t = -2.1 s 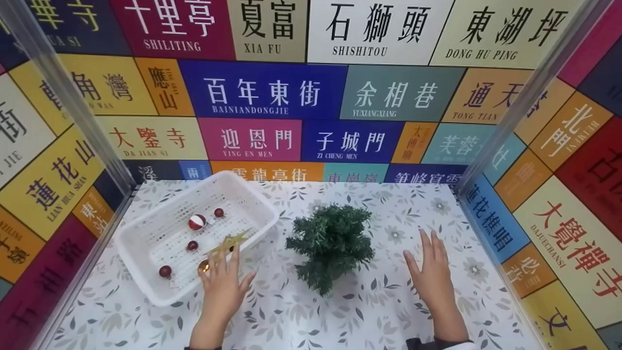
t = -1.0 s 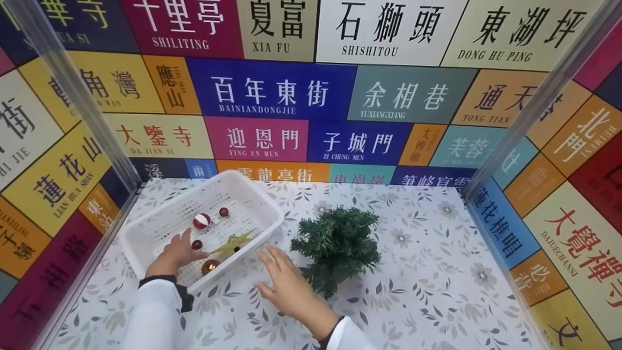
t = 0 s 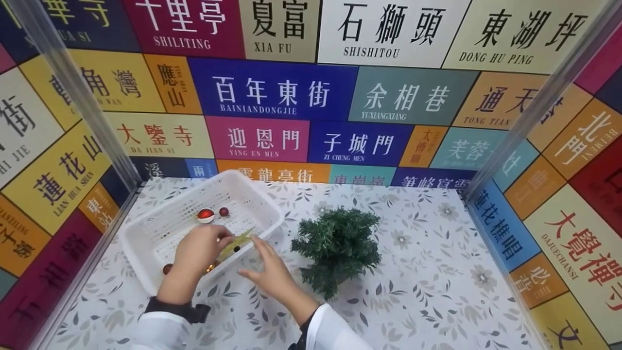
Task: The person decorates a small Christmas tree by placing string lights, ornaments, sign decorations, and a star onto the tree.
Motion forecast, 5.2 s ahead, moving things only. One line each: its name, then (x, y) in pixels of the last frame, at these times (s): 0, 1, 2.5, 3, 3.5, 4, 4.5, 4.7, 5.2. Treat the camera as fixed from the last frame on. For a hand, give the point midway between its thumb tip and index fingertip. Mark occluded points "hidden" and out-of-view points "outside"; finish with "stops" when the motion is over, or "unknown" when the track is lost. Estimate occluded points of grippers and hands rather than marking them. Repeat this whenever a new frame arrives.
thin wire string lights: (229, 243) (235, 242) (216, 248) (232, 244) (225, 245) (228, 232) (319, 260) (342, 264) (323, 316)
left hand: (240, 236) (259, 222) (183, 242) (220, 250) (205, 244) (205, 215) (257, 270) (270, 290) (273, 307)
right hand: (251, 247) (239, 251) (263, 229) (261, 229) (264, 229) (265, 231) (301, 297) (338, 314) (381, 314)

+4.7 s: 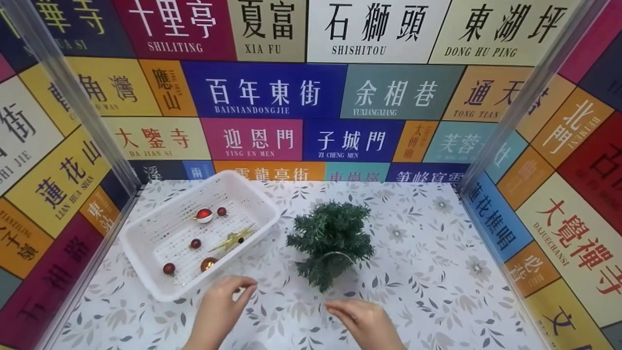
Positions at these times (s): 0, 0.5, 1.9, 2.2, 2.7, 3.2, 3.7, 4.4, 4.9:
thin wire string lights: (335, 255) (319, 308) (330, 311) (332, 308) (352, 307) (374, 326) (366, 330) (360, 302) (348, 292)
left hand: (266, 283) (271, 301) (251, 301) (251, 303) (297, 289) (386, 336) (369, 333) (349, 313) (313, 294)
right hand: (332, 302) (376, 304) (421, 300) (428, 297) (413, 299) (385, 316) (379, 316) (383, 289) (400, 286)

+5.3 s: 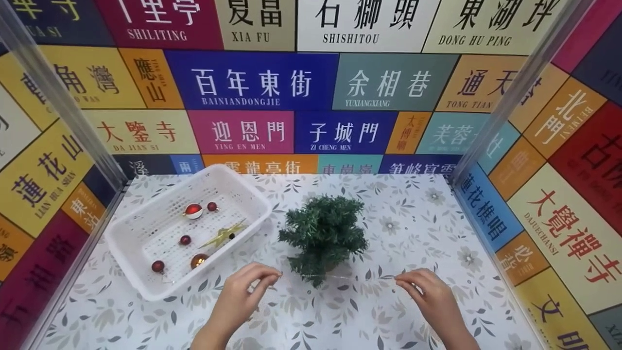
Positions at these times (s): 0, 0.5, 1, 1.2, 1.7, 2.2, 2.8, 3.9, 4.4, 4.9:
thin wire string lights: (336, 277) (334, 261) (337, 254) (330, 265) (324, 259) (314, 265) (317, 261) (324, 270) (345, 283) (348, 287)
left hand: (286, 273) (281, 244) (291, 221) (296, 215) (304, 205) (292, 211) (311, 196) (334, 274) (399, 318) (361, 337)
right hand: (402, 277) (408, 272) (407, 260) (397, 255) (386, 257) (373, 276) (380, 269) (384, 269) (384, 270) (384, 263)

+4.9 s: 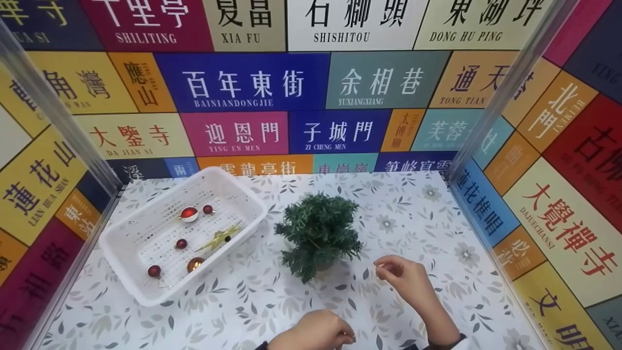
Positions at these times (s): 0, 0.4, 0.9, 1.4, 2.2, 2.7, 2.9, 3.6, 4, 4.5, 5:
thin wire string lights: (345, 287) (334, 287) (326, 288) (323, 280) (325, 270) (316, 270) (314, 267) (317, 257) (315, 257) (306, 253) (308, 253)
left hand: (359, 336) (319, 322) (285, 311) (271, 297) (263, 298) (265, 283) (275, 264) (310, 188) (316, 168) (294, 178) (295, 177)
right hand: (380, 262) (383, 265) (384, 272) (385, 276) (364, 294) (367, 284) (367, 274) (382, 244) (382, 232) (372, 226) (373, 220)

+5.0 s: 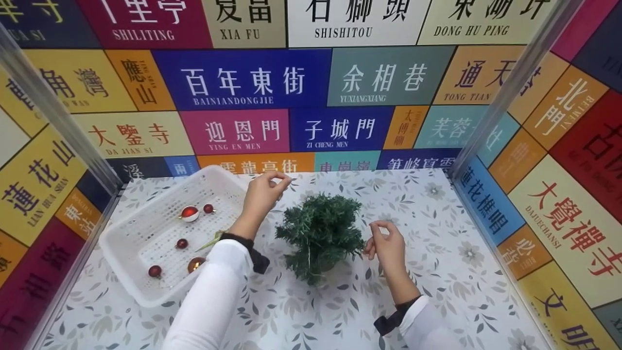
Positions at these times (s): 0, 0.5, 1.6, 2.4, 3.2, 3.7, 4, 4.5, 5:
thin wire string lights: (310, 253) (320, 247) (319, 254) (315, 255) (323, 266) (328, 263) stops
left hand: (296, 176) (279, 202) (299, 240) (305, 252) (332, 324) (330, 328) (330, 330) (306, 309) (288, 295)
right hand: (376, 219) (367, 228) (374, 244) (330, 302) (356, 286) (353, 285) (356, 281) (370, 274) (376, 271)

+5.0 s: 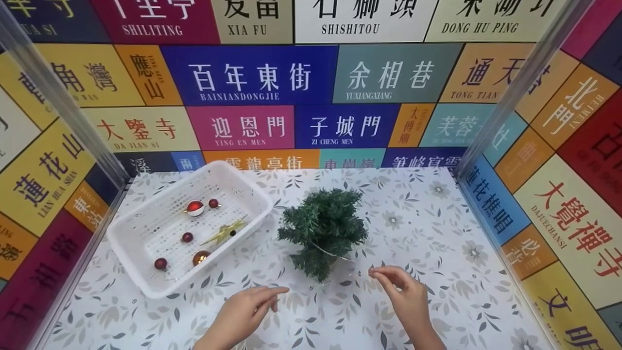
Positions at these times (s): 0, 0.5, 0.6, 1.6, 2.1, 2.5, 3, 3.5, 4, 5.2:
thin wire string lights: (332, 255) (328, 255) (329, 248) (332, 236) (335, 236) (335, 236) (330, 239) (330, 241) (334, 242) (337, 241)
left hand: (291, 289) (286, 263) (288, 254) (308, 181) (320, 178) (324, 177) (307, 182) (294, 208) (314, 230) (329, 235)
right hand: (379, 267) (384, 243) (386, 237) (383, 203) (386, 200) (389, 201) (374, 201) (369, 205) (370, 205) (374, 233)

